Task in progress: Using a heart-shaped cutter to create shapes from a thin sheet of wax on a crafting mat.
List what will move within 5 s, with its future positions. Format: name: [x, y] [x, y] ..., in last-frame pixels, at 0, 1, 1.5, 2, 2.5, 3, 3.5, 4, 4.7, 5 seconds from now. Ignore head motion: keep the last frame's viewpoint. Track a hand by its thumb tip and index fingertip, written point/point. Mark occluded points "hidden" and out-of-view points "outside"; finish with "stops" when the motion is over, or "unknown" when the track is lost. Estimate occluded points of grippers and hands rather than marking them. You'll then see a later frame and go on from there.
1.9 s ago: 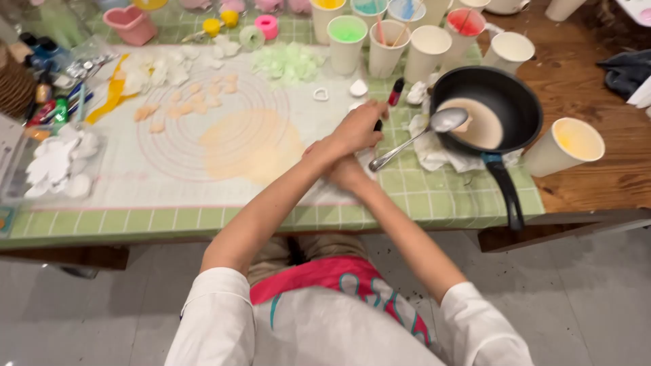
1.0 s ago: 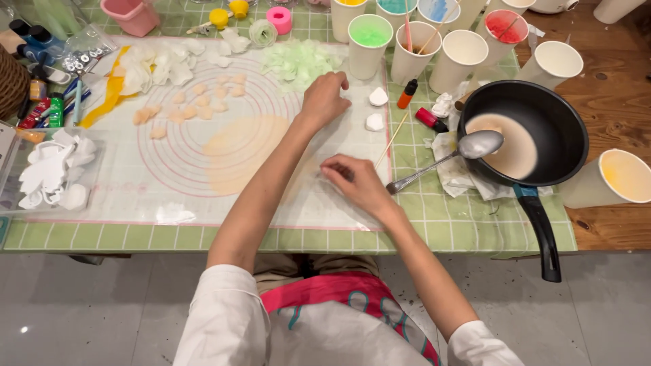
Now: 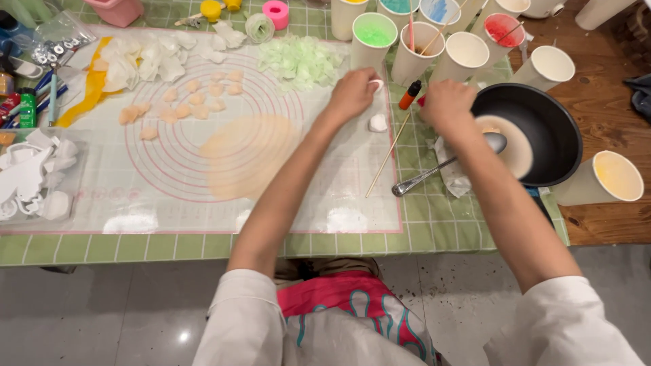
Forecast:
white heart-shaped cutter: [375, 85] [344, 106] [260, 138] [264, 191] [224, 162] [196, 131] [201, 130] [208, 126] stops
left hand: [373, 84]/[374, 81] [347, 113]/[344, 94] [269, 141]/[262, 113] [278, 199]/[277, 169] [246, 170]/[233, 141] [221, 138]/[205, 104] [202, 146]/[204, 120] [204, 153]/[210, 124] [204, 153]/[212, 125] [207, 154]/[214, 129]
right hand: [432, 110]/[437, 102] [428, 108]/[438, 95] [420, 103]/[428, 84] [354, 136]/[352, 123] [296, 180]/[292, 168] [236, 143]/[227, 117] [238, 144]/[228, 128] [242, 143]/[230, 131] [237, 146]/[229, 131] [234, 146]/[231, 125]

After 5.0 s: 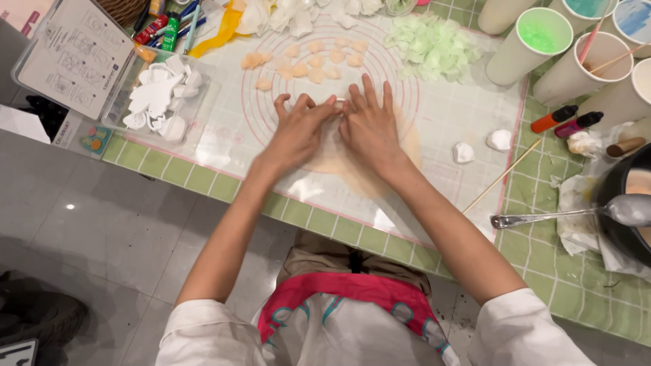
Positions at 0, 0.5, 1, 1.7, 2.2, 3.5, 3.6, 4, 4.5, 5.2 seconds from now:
white heart-shaped cutter: [339, 103] [335, 106] [337, 108] [338, 106] [339, 107] [335, 107] [335, 108] [333, 92] [408, 139] [426, 180]
thin peach wax heart cutout: hidden hidden hidden hidden hidden hidden hidden hidden [406, 138] [426, 179]
left hand: [320, 127]/[335, 105] [318, 129]/[340, 114] [336, 106]/[338, 91] [333, 114]/[342, 91] [338, 116]/[342, 97] [332, 122]/[338, 95] [328, 123]/[336, 97] [331, 99]/[331, 96] [403, 136]/[405, 128] [423, 178]/[422, 175]
right hand: [344, 125]/[348, 103] [346, 122]/[343, 104] [404, 119]/[402, 100] [418, 125]/[414, 112] [419, 124]/[415, 113] [415, 123]/[409, 113] [413, 125]/[408, 113] [416, 128]/[411, 117] [403, 158]/[414, 124] [426, 191]/[432, 169]

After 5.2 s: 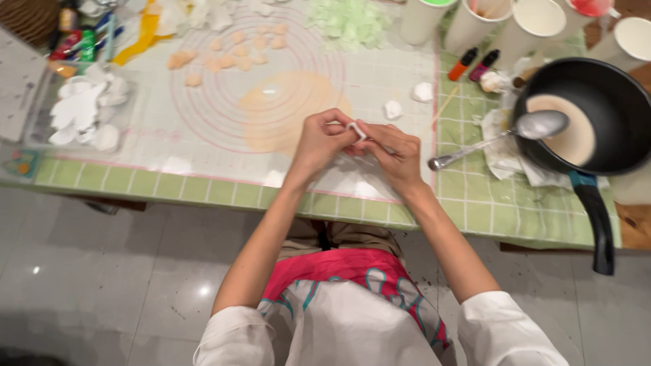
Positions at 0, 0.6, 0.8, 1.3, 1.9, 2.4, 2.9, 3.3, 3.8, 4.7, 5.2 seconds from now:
white heart-shaped cutter: [357, 131] [373, 135] [380, 156] [384, 162] stops
white petal mold half, concave: [422, 93] [422, 93] [422, 93] [422, 93] [406, 96] [385, 117] [385, 117] [423, 99] [426, 99] [413, 106] [415, 104]
white petal mold half, convex: [393, 110] [393, 110] [393, 110] [393, 110] [393, 110] [393, 110] [393, 110] [393, 110] [389, 94] [409, 103] [414, 98]
thin peach wax heart cutout: [359, 133] [388, 128] [416, 128] [378, 125] [382, 105] [384, 115] [386, 115] [424, 98] [427, 99] hidden hidden
left hand: [357, 133]/[356, 131] [369, 128]/[373, 123] [375, 149]/[384, 141] [375, 117]/[373, 121] [375, 104]/[377, 102] [382, 110]/[380, 107] [387, 109]/[383, 99] [380, 91]/[381, 82] [395, 107]/[398, 84] [401, 113]/[408, 98] [420, 111]/[422, 91]
right hand: [362, 144]/[360, 121] [400, 131]/[398, 115] [430, 129]/[427, 121] [406, 115]/[399, 107] [411, 88]/[419, 81] [398, 109]/[382, 98] [397, 113]/[386, 101] [431, 102]/[425, 88] [445, 101]/[433, 90] [433, 97]/[409, 95] [418, 109]/[418, 91]

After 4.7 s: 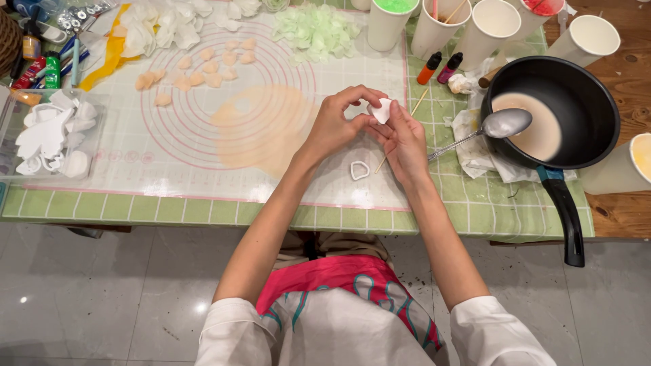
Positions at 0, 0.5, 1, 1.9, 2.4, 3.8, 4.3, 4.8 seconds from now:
white petal mold half, concave: [384, 112] [385, 110] [376, 112] [382, 84] [376, 92] [374, 89] [378, 91] [388, 89]
white petal mold half, convex: [379, 110] [384, 104] [375, 108] [381, 77] [375, 86] [369, 87] [356, 84] [364, 116]
left hand: [372, 120]/[377, 106] [390, 117]/[391, 98] [372, 104]/[376, 103] [387, 88]/[380, 66] [380, 96]/[377, 84] [361, 84]/[363, 70] [351, 78]/[353, 77] [365, 97]/[363, 90]
right hand: [401, 103]/[379, 102] [387, 116]/[386, 98] [375, 114]/[376, 99] [385, 86]/[385, 64] [382, 93]/[375, 72] [381, 91]/[379, 68] [386, 92]/[379, 75] [400, 90]/[389, 81]

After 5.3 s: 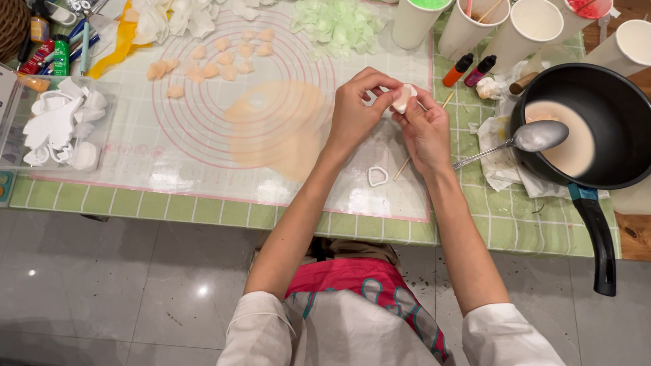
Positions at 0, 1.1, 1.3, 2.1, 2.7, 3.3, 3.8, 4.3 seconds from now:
white heart-shaped cutter: [377, 176] [377, 176] [377, 176] [377, 176] [377, 176] [387, 180] [334, 136] [285, 94]
white petal mold half, concave: [404, 99] [414, 121] [415, 120] [418, 120] [422, 120] [440, 119] [423, 116] hidden
thin peach wax heart cutout: [402, 97] [390, 90] [389, 88] [393, 91] [282, 101] [181, 110] stops
left hand: [398, 93]/[398, 87] [385, 86]/[385, 88] [383, 85]/[382, 89] [387, 88]/[388, 91] [186, 90]/[182, 92] [377, 194]/[390, 168] [312, 106]/[304, 77] [293, 107]/[282, 79]
right hand: [412, 96]/[402, 89] [393, 103]/[396, 94] [391, 104]/[400, 94] [398, 101]/[402, 98] [399, 104]/[405, 99] [466, 92]/[433, 96] [446, 88]/[418, 96] [303, 100]/[299, 79]

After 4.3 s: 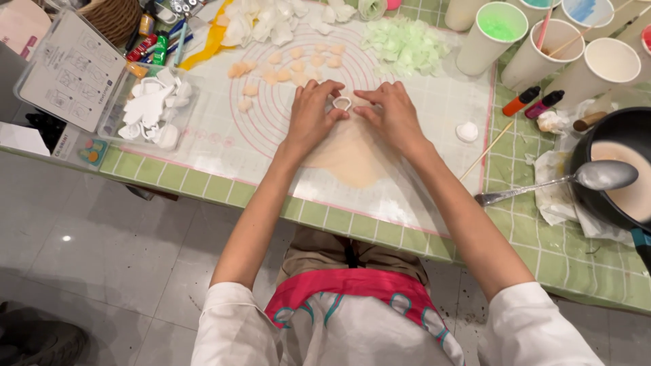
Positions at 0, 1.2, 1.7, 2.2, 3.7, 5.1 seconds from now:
right hand: [358, 110]/[358, 91] [348, 115]/[351, 100] [348, 115]/[351, 99] [387, 104]/[385, 87] [404, 103]/[388, 93] [350, 116]/[351, 98]

